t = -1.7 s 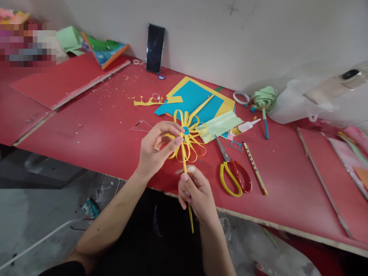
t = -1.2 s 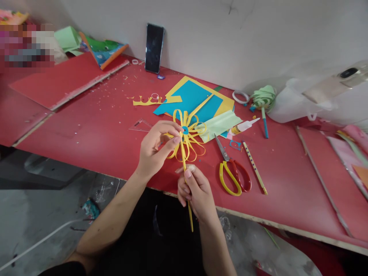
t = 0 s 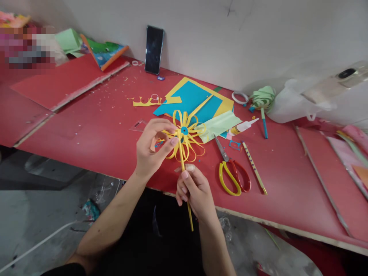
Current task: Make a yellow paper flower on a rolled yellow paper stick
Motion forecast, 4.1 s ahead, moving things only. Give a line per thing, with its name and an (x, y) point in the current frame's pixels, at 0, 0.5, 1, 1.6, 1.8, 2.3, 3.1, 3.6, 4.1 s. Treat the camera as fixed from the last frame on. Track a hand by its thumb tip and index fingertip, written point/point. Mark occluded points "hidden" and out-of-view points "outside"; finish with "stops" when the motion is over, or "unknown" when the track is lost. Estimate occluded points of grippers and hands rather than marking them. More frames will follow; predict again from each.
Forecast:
rolled yellow paper stick: (186, 181) (185, 181) (185, 182) (185, 182) (186, 182) (187, 179) (202, 186) (216, 190) (265, 192)
left hand: (179, 139)/(178, 132) (180, 140)/(179, 135) (176, 140)/(178, 139) (176, 140)/(177, 139) (179, 145)/(179, 145) (178, 147)/(180, 144) (178, 130)/(178, 129) (182, 132)/(179, 126) (185, 135)/(186, 126)
right hand: (183, 171)/(180, 174) (182, 171)/(180, 174) (182, 172)/(178, 175) (183, 171)/(179, 174) (185, 171)/(180, 174) (184, 186)/(181, 183) (206, 167)/(202, 168) (214, 171)/(216, 164) (226, 160)/(212, 158)

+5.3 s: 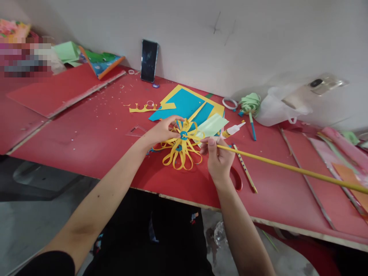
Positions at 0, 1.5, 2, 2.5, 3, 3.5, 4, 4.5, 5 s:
rolled yellow paper stick: (267, 161) (269, 172) (268, 171) (269, 154) (251, 145) (226, 140) (223, 139) (235, 142) (238, 145)
yellow paper loop flower with blue centers: (182, 143) (182, 142) (182, 141) (183, 140) (183, 139) (185, 138) (183, 137) (181, 143) (171, 143)
left hand: (182, 136)/(185, 122) (184, 135)/(186, 121) (185, 133)/(185, 120) (183, 129)/(186, 118) (185, 129)/(187, 119) (185, 126)/(188, 116) (185, 125)/(187, 115) (167, 112)/(174, 103) unknown
right hand: (210, 140)/(201, 143) (206, 141)/(197, 143) (207, 141)/(199, 140) (220, 135)/(213, 134) (225, 133)/(220, 132) (226, 134)/(223, 132) (229, 135)/(230, 131) (239, 136)/(237, 134) (241, 141)/(239, 140)

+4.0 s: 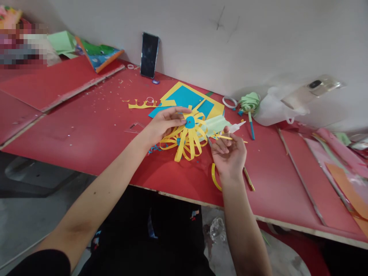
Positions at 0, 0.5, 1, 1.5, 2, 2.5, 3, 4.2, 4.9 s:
rolled yellow paper stick: (224, 137) (237, 141) (240, 144) (241, 149) (254, 161) (253, 167) (252, 172) (253, 174) (245, 145)
yellow paper loop flower with blue centers: (186, 134) (184, 141) (174, 140) (164, 140) (177, 145) (175, 143) (176, 140) (179, 141) (182, 141)
left hand: (187, 122)/(189, 112) (169, 109)/(177, 99) unknown
right hand: (230, 133)/(231, 130) (240, 135)/(238, 132) (244, 140)/(241, 138) (227, 144)/(222, 145) (224, 147)/(221, 146) (218, 148)/(218, 147) (215, 149)/(216, 148) (211, 149)/(214, 146) (226, 133)/(222, 137)

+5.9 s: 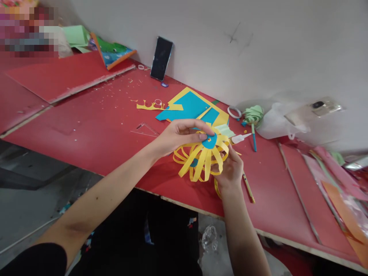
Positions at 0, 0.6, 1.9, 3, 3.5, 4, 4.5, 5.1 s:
rolled yellow paper stick: (228, 148) (227, 149) (227, 148) (238, 149) (250, 155) (262, 166) (254, 157) (262, 165)
yellow paper loop flower with blue centers: (202, 153) (204, 155) (204, 158) (207, 150) (207, 143) (189, 140) (180, 133) (186, 133)
left hand: (209, 137)/(213, 135) (211, 141)/(215, 141) (210, 149)/(216, 145) (209, 137)/(209, 134) (203, 124)/(215, 119) (190, 118)/(196, 114) (182, 112)/(184, 113) (187, 151)/(187, 140)
right hand: (228, 143)/(223, 147) (225, 148)/(221, 149) (224, 146)/(223, 143) (236, 144)/(235, 144) (244, 145)/(242, 145) (247, 150)/(243, 149) (252, 147)/(244, 146) (249, 146)/(241, 145)

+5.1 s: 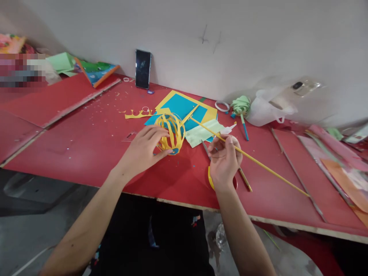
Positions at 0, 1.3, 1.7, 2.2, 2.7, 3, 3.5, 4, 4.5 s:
rolled yellow paper stick: (243, 153) (228, 176) (229, 182) (230, 186) (233, 190) (226, 187) (226, 188) (229, 191) (225, 187)
yellow paper loop flower with blue centers: (169, 134) (180, 152) (179, 154) (180, 154) (182, 156) stops
left hand: (172, 150)/(171, 140) (176, 156)/(170, 150) (176, 157)/(170, 150) (177, 158)/(173, 151) (178, 160)/(177, 162) (178, 160)/(176, 160) (179, 161)/(176, 160) (180, 160)/(176, 159) (187, 168)/(189, 159)
right hand: (229, 136)/(222, 137) (223, 168)/(218, 170) (225, 173)/(219, 175) (227, 177)/(221, 179) (229, 181)/(222, 183) (226, 178)/(218, 180) (226, 180)/(218, 182) (227, 181)/(220, 183) (228, 181)/(221, 183)

